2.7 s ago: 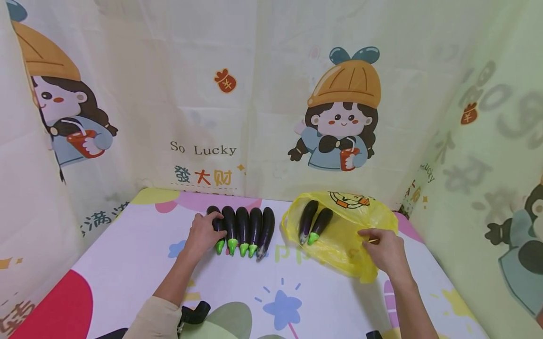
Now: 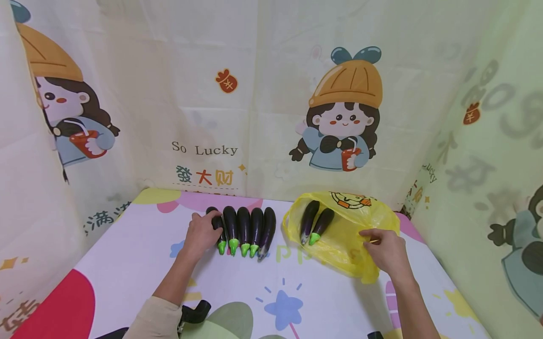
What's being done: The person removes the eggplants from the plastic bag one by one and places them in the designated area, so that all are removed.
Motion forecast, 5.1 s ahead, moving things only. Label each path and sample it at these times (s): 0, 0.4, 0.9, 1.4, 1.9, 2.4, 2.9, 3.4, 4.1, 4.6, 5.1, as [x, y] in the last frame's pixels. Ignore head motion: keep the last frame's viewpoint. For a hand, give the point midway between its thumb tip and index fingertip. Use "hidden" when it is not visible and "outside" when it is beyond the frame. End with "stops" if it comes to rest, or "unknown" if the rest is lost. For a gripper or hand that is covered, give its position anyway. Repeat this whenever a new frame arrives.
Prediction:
left hand: [217, 224] [218, 225] [220, 225] [220, 224] [219, 224] [220, 219] [248, 221] [280, 228] [319, 224] [328, 225] [330, 231]

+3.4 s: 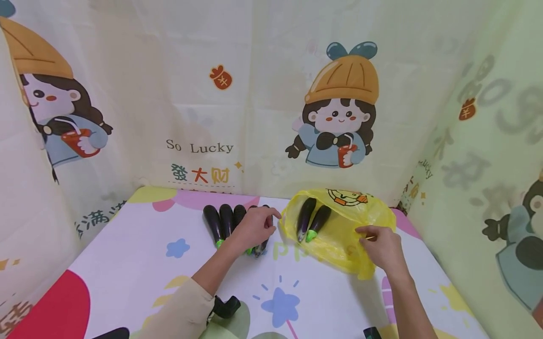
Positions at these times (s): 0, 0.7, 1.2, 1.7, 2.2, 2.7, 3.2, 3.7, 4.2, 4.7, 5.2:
purple eggplant with green stem: [319, 221] [319, 221] [321, 221] [323, 221] [325, 223] [326, 223] [326, 223] [323, 226] [319, 227] [304, 230] [276, 229]
left hand: [277, 226] [316, 222] [324, 222] [327, 228] [329, 229] [330, 230] [332, 230] [328, 233] [324, 237] [308, 239] [281, 238]

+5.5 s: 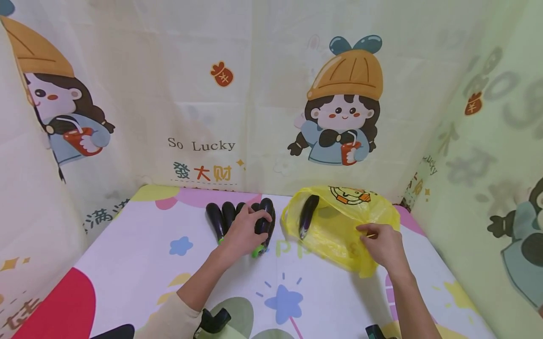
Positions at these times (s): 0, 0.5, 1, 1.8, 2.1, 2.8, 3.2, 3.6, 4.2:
purple eggplant with green stem: [262, 222] [238, 214] [216, 212] [201, 220] stops
left hand: [268, 230] [244, 219] [221, 215] [205, 219] [204, 218] [204, 217] [202, 216] [202, 211] [232, 214]

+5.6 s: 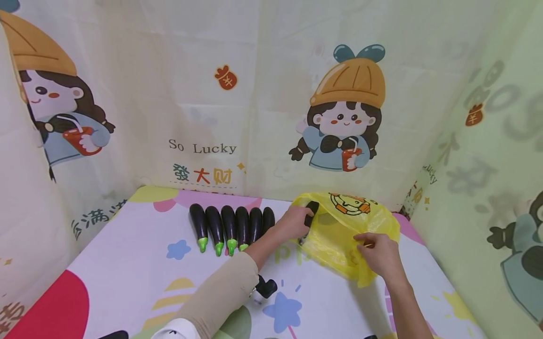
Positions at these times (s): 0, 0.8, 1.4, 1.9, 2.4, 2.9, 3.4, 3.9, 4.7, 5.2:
purple eggplant with grey stem: [308, 219] [308, 220] [310, 220] [311, 220] [313, 222] [309, 227] [300, 232] [284, 232] [247, 225] [212, 219]
left hand: [310, 223] [312, 225] [316, 229] [316, 228] [318, 228] [314, 236] [305, 242] [289, 242] [252, 234] [217, 226]

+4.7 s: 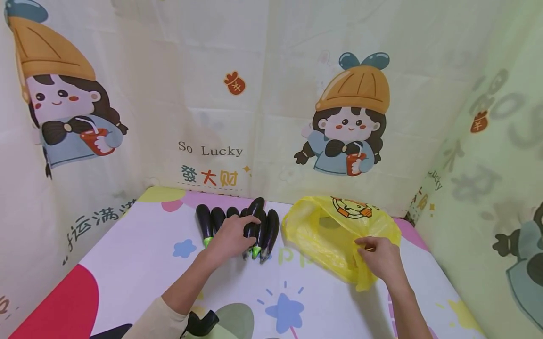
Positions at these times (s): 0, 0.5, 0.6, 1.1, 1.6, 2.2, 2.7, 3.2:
purple eggplant with grey stem: [251, 225] [218, 219] [213, 218] [197, 216] [191, 220] [192, 222] [193, 222] hidden
left hand: [256, 234] [223, 225] [218, 224] [201, 220] [191, 219] stops

